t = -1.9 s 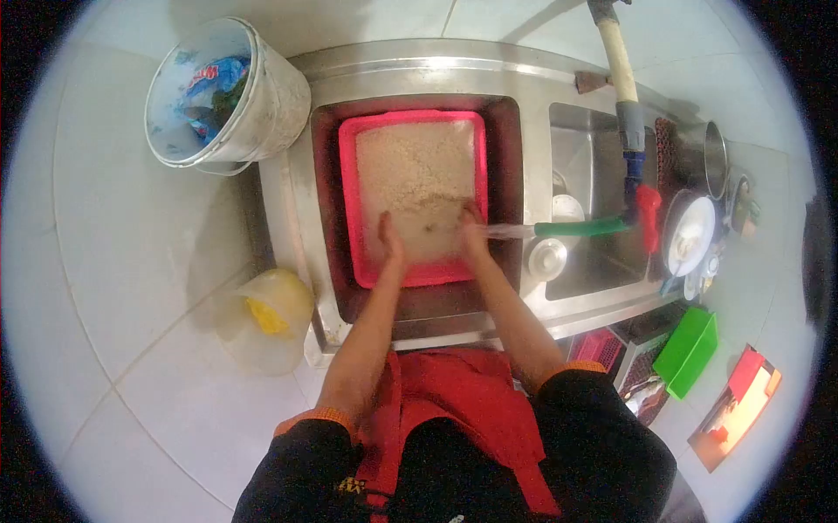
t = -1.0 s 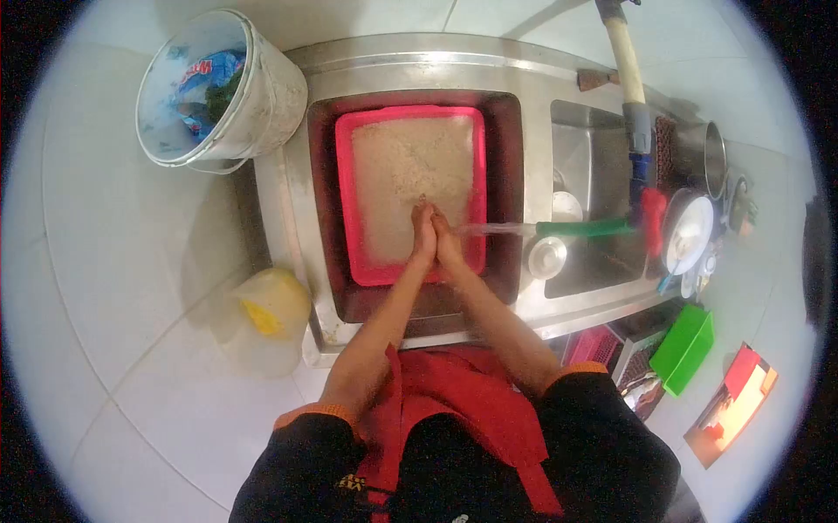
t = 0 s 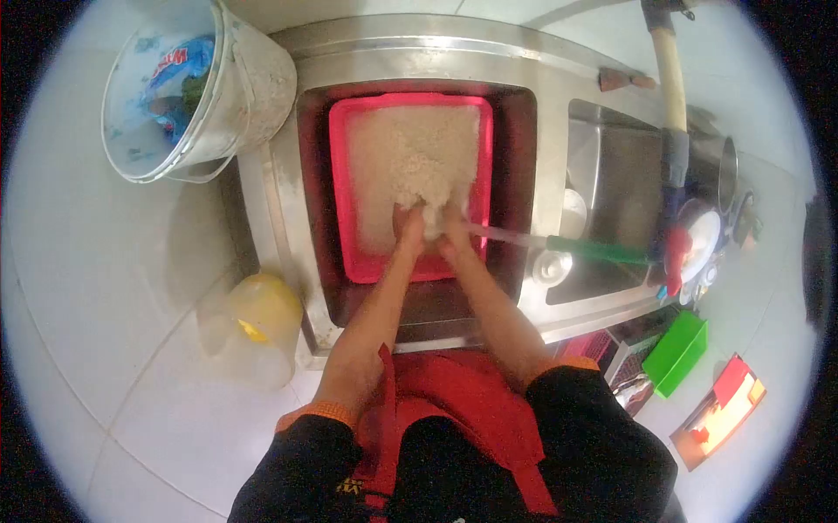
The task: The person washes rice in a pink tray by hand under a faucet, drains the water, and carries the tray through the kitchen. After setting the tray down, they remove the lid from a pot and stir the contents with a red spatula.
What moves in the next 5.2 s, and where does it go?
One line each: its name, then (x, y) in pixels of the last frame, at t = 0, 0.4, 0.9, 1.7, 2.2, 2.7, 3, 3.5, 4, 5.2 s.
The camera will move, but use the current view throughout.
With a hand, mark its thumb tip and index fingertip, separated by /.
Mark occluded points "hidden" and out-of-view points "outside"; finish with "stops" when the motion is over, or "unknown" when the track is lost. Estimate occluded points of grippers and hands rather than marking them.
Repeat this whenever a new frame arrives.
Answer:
red faucet handle: (677, 259) (677, 259) (677, 259) (677, 259) (677, 259) (677, 259) (677, 259) (677, 259) (677, 259) (685, 232)
left hand: (418, 191)/(412, 187) (385, 185)/(360, 175) (422, 204)/(411, 194) (368, 198)/(363, 202) (363, 200)/(367, 197) (369, 205)/(375, 204) (370, 207)/(374, 207) (375, 206)/(377, 211) (369, 208)/(371, 212) (386, 224)/(387, 227)
right hand: (446, 199)/(438, 193) (441, 194)/(456, 169) (443, 201)/(427, 197) (410, 166)/(421, 144) (408, 187)/(420, 172) (403, 190)/(416, 188) (428, 132)/(443, 123) (435, 118)/(454, 100) (363, 127)/(374, 115) (730, 258)/(743, 240)

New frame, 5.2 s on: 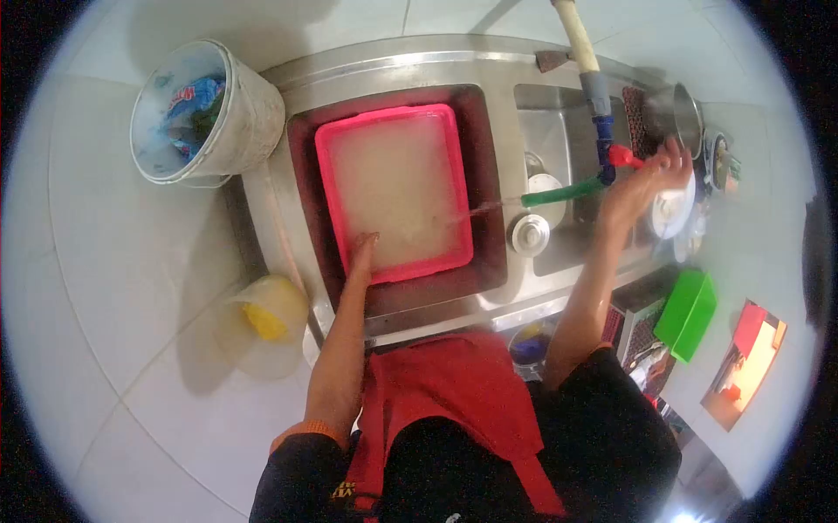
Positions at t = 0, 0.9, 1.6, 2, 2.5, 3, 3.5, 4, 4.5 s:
red faucet handle: (626, 158) (608, 158) stops
left hand: (375, 229)/(378, 233) (361, 217)/(367, 217) (376, 196)/(378, 192) (358, 213)/(373, 209) (372, 206)/(363, 207) (384, 217)/(391, 213) (350, 204)/(353, 205) (374, 204)/(366, 201) (377, 200)/(383, 198)
right hand: (668, 158)/(688, 149) (420, 204)/(414, 210) (414, 184)/(412, 185) (428, 194)/(419, 205) (422, 201)/(428, 196) (405, 204)/(402, 207) (427, 183)/(429, 187) (416, 206)/(425, 196) (398, 188)/(402, 189)

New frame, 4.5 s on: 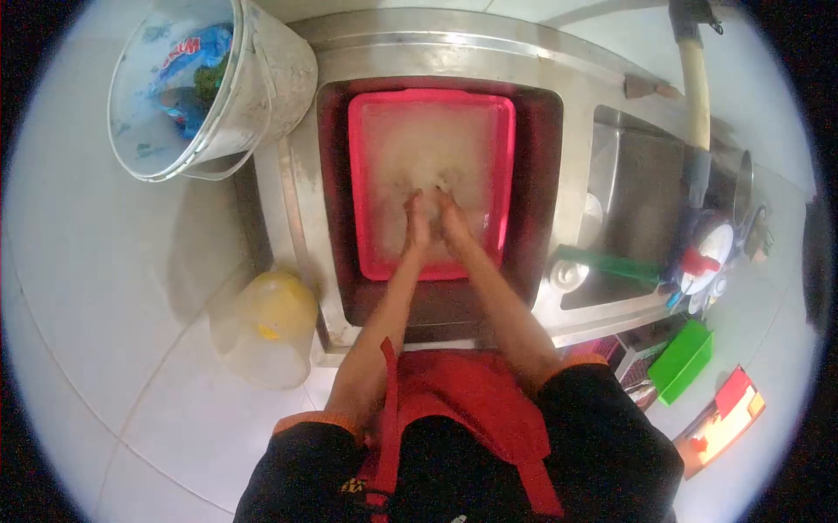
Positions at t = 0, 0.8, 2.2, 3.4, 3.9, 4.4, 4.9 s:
left hand: (411, 188)/(415, 183) (423, 193)/(428, 186) (433, 191)/(430, 186) (371, 146)/(378, 145) (409, 145)/(400, 138) (403, 126)/(410, 121) (438, 181)/(442, 165)
right hand: (439, 183)/(440, 181) (447, 192)/(445, 187) (452, 178)/(450, 179) (469, 138)/(469, 136) (446, 158)/(452, 146) (456, 123)/(442, 120) (467, 166)/(463, 157)

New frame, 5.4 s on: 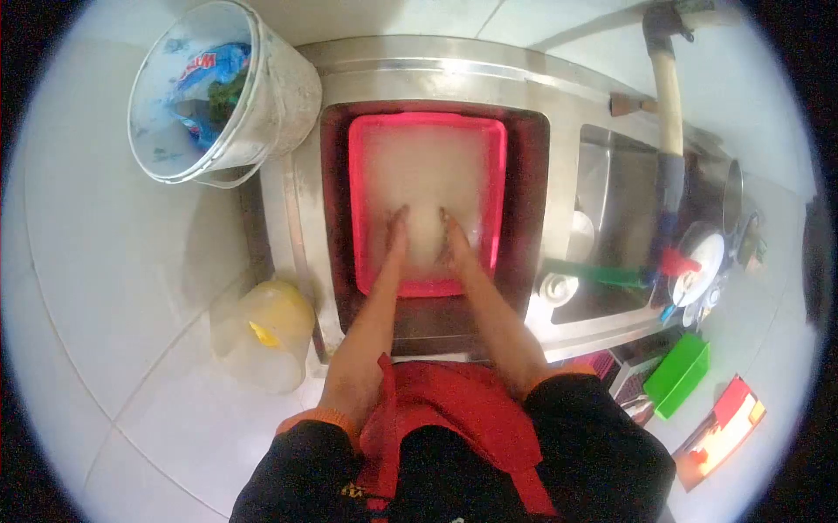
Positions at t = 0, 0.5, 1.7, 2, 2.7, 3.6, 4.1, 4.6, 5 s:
pink plastic tray: (427, 203) (427, 203) (427, 203) (427, 203) (427, 203) (424, 203) (422, 212) (435, 222) (441, 245)
white rice: (426, 203) (428, 205) (424, 199) (422, 204) (426, 202) (425, 202) (422, 212) (435, 226) (441, 250)
left hand: (402, 203)/(401, 206) (431, 219)/(421, 206) (417, 225)/(394, 202) (409, 229)/(397, 209) (427, 232)/(425, 212) (378, 214)/(349, 197) (371, 217)/(346, 198) (366, 225)/(339, 203) (362, 260)/(351, 233)
right hand: (447, 206)/(436, 206) (454, 210)/(460, 203) (436, 226)/(452, 199) (440, 234)/(450, 213) (453, 226)/(462, 196) (474, 211)/(502, 195) (483, 216)/(495, 207) (511, 237)/(520, 233) (531, 256)/(538, 244)

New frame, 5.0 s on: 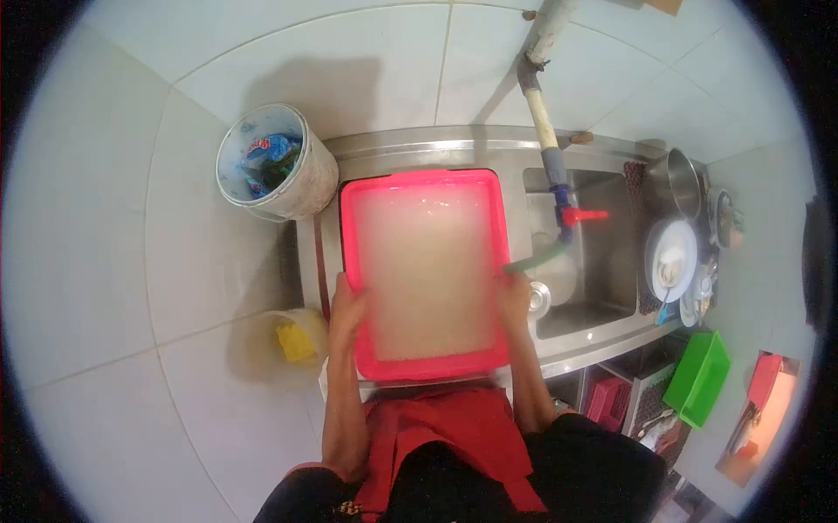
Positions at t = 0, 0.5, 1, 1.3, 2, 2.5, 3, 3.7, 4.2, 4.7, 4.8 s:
pink plastic tray: (427, 273) (414, 288) (412, 328) (408, 334) (404, 340) (406, 348) (409, 358) (405, 353) stops
white rice: (427, 277) (414, 291) (409, 334) (407, 342) (402, 347) (404, 355) (405, 363) (402, 357) stops
left hand: (369, 284)/(361, 268) (341, 311)/(337, 296) (336, 355)/(334, 328) (335, 366)/(331, 343) (339, 382)/(332, 358) (346, 395)/(337, 371) (354, 411)/(340, 382) (358, 404)/(340, 371) (359, 405)/(348, 372) stops
right hand: (498, 274)/(504, 265) (494, 274)/(497, 278) (486, 309)/(499, 298) (485, 313)/(492, 305) (481, 308)/(486, 300) (482, 314)/(488, 303) (411, 270)/(428, 240) (416, 249)/(432, 232) stops

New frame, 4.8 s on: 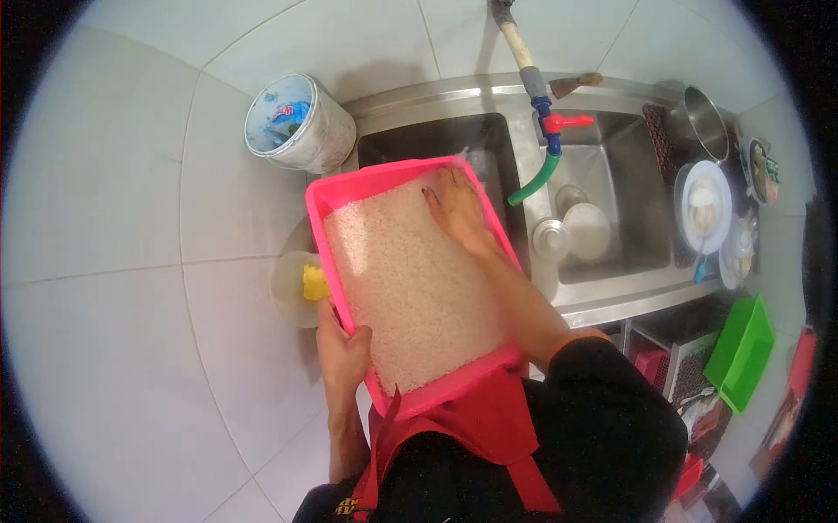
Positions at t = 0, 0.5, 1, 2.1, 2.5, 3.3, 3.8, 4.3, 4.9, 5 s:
right hand: (428, 187)/(441, 170) (426, 191)/(439, 174) (428, 191)/(443, 174) (432, 188)/(446, 170) stops

